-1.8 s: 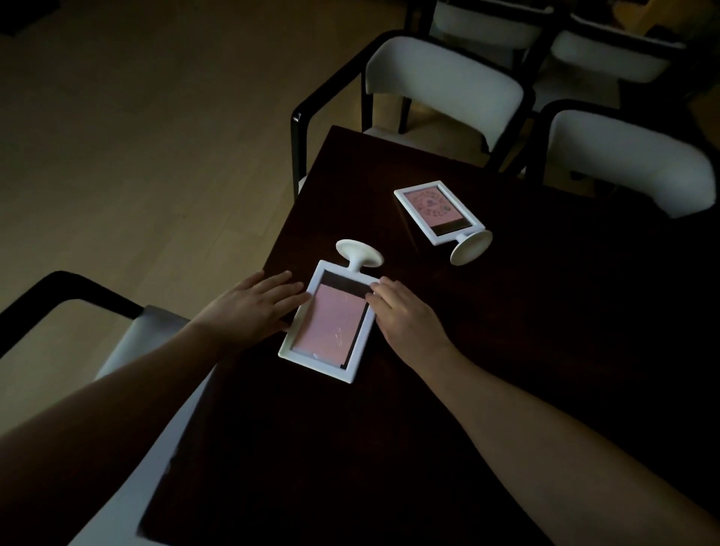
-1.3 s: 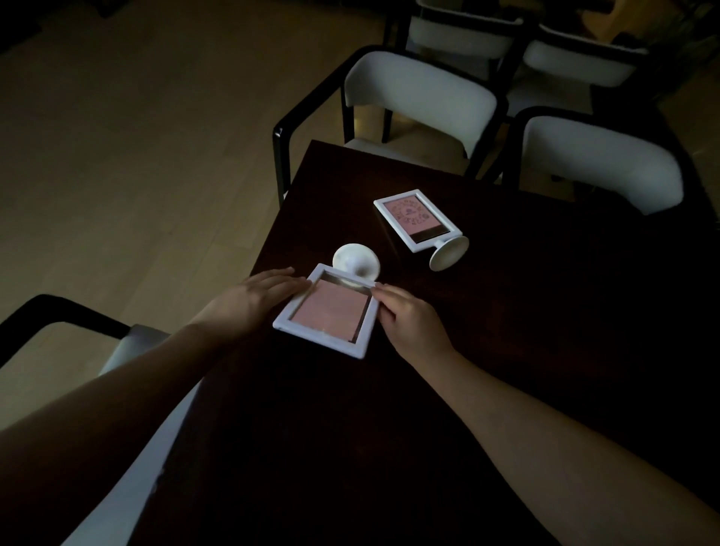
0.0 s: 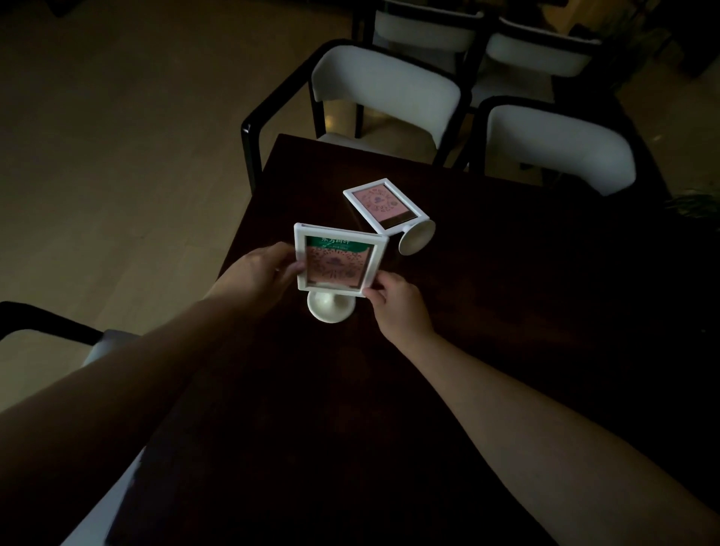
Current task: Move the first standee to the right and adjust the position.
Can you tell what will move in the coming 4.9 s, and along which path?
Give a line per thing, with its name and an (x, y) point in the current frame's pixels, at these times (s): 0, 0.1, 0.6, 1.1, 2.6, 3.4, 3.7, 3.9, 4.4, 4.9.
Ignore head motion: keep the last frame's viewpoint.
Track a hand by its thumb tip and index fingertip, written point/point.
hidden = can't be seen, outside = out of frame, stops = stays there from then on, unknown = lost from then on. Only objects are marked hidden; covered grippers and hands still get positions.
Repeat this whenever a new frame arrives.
white standee with pink card and green header: (338, 266) (337, 265) (341, 265) (345, 263) (478, 304) (593, 334) (616, 338) (635, 342) (673, 337) (707, 331)
left hand: (301, 263)/(299, 260) (300, 270)/(295, 260) (305, 332)/(292, 292) (317, 340)/(323, 296) (460, 380)/(467, 339) (589, 415)/(594, 372) (611, 417)/(615, 376) (626, 417)/(630, 377) (676, 412)/(677, 373) (712, 401)/outside
right hand: (365, 290)/(363, 283) (367, 293)/(366, 279) (359, 335)/(359, 302) (354, 347)/(340, 299) (480, 388)/(480, 342) (594, 409)/(597, 375) (615, 411)/(619, 379) (630, 411)/(635, 381) (677, 405)/(681, 375) (718, 396)/outside

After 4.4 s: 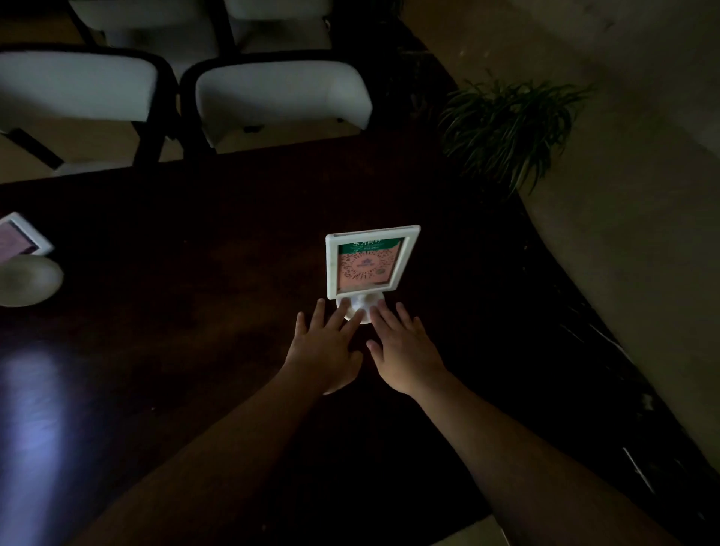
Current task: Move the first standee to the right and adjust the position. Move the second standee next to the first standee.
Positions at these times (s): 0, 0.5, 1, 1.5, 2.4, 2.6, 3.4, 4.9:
white standee with pink card and green header: (368, 266) (411, 241) (433, 229) (440, 226) (448, 234) stops
white standee with pink card: (16, 250) (16, 250) (16, 250) (16, 250) (16, 250) (16, 250) (16, 250) (2, 255)
left hand: (361, 349)/(363, 305) (405, 317)/(409, 276) (422, 303)/(427, 265) (426, 300)/(432, 261) (342, 301)/(316, 263) (285, 305)/(256, 265) outside outside
right hand: (368, 339)/(374, 304) (412, 309)/(418, 278) (431, 295)/(437, 268) (433, 293)/(441, 265) (371, 295)/(377, 261) (326, 300)/(333, 261) outside/(1, 268) (25, 253)/(32, 249)

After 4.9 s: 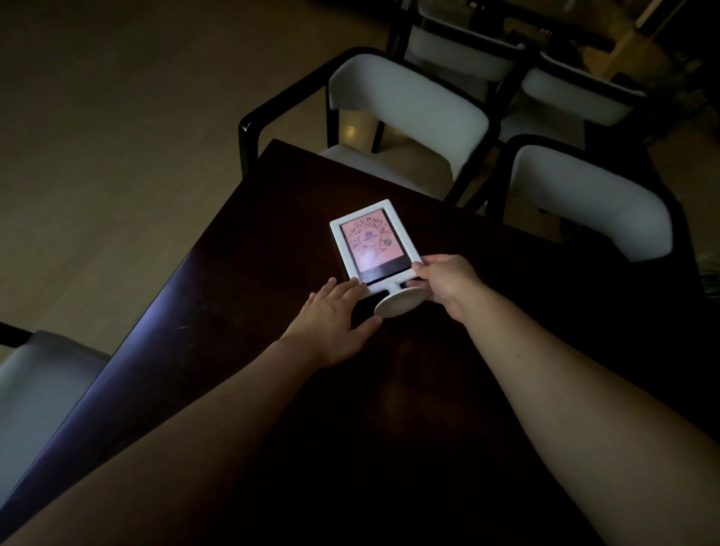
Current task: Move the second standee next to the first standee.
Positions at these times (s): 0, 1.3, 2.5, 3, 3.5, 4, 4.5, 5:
white standee with pink card: (376, 248) (448, 331) (461, 351) (466, 352) (493, 371) (551, 401) (635, 435) (708, 452)
left hand: (379, 317)/(364, 279) (414, 412)/(416, 357) (406, 428)/(417, 370) (405, 423)/(417, 374) (434, 445)/(444, 393) (504, 483)/(508, 428) (584, 513)/(585, 455) (656, 523)/(659, 468)
right hand: (416, 268)/(414, 263) (460, 386)/(467, 373) (423, 427)/(432, 385) (425, 437)/(437, 392) (453, 456)/(462, 410) (520, 491)/(525, 444) (599, 519)/(601, 471) (669, 533)/(671, 489)

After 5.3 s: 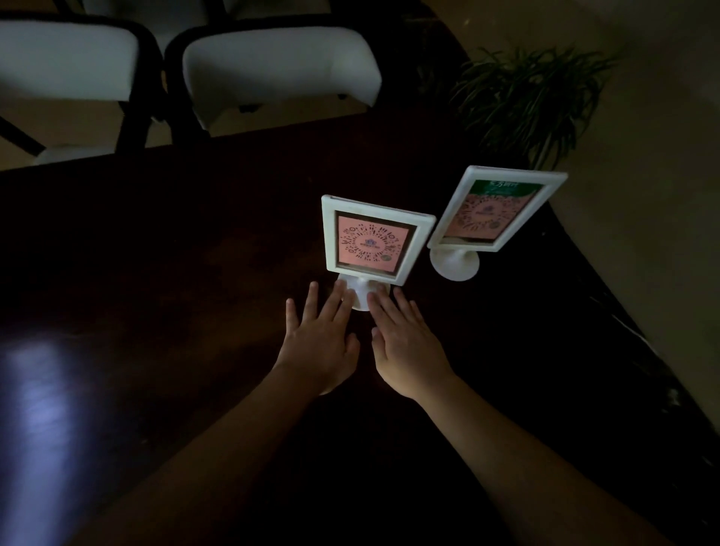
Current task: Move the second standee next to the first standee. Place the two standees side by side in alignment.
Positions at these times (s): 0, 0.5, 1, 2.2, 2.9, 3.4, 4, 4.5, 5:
white standee with pink card and green header: (488, 214) (488, 214) (488, 214) (465, 218) (465, 218) (463, 216) (473, 218) (466, 225) (462, 225)
white standee with pink card: (371, 244) (387, 237) (393, 238) (398, 240) (406, 241) (400, 242) (402, 241) stops
left hand: (356, 331)/(348, 284) (373, 320)/(365, 276) (368, 327)/(352, 271) (383, 195)/(383, 184) (386, 200)/(390, 189) (363, 219)/(359, 196) (361, 213)/(359, 198) (365, 213)/(365, 198) (368, 215)/(367, 202)
right hand: (375, 330)/(371, 294) (393, 320)/(390, 284) (404, 332)/(401, 291) (530, 171)/(509, 161) (531, 169)/(507, 166) (562, 176)/(540, 161) (556, 178)/(541, 168) (538, 174)/(526, 175) (538, 176)/(526, 176)

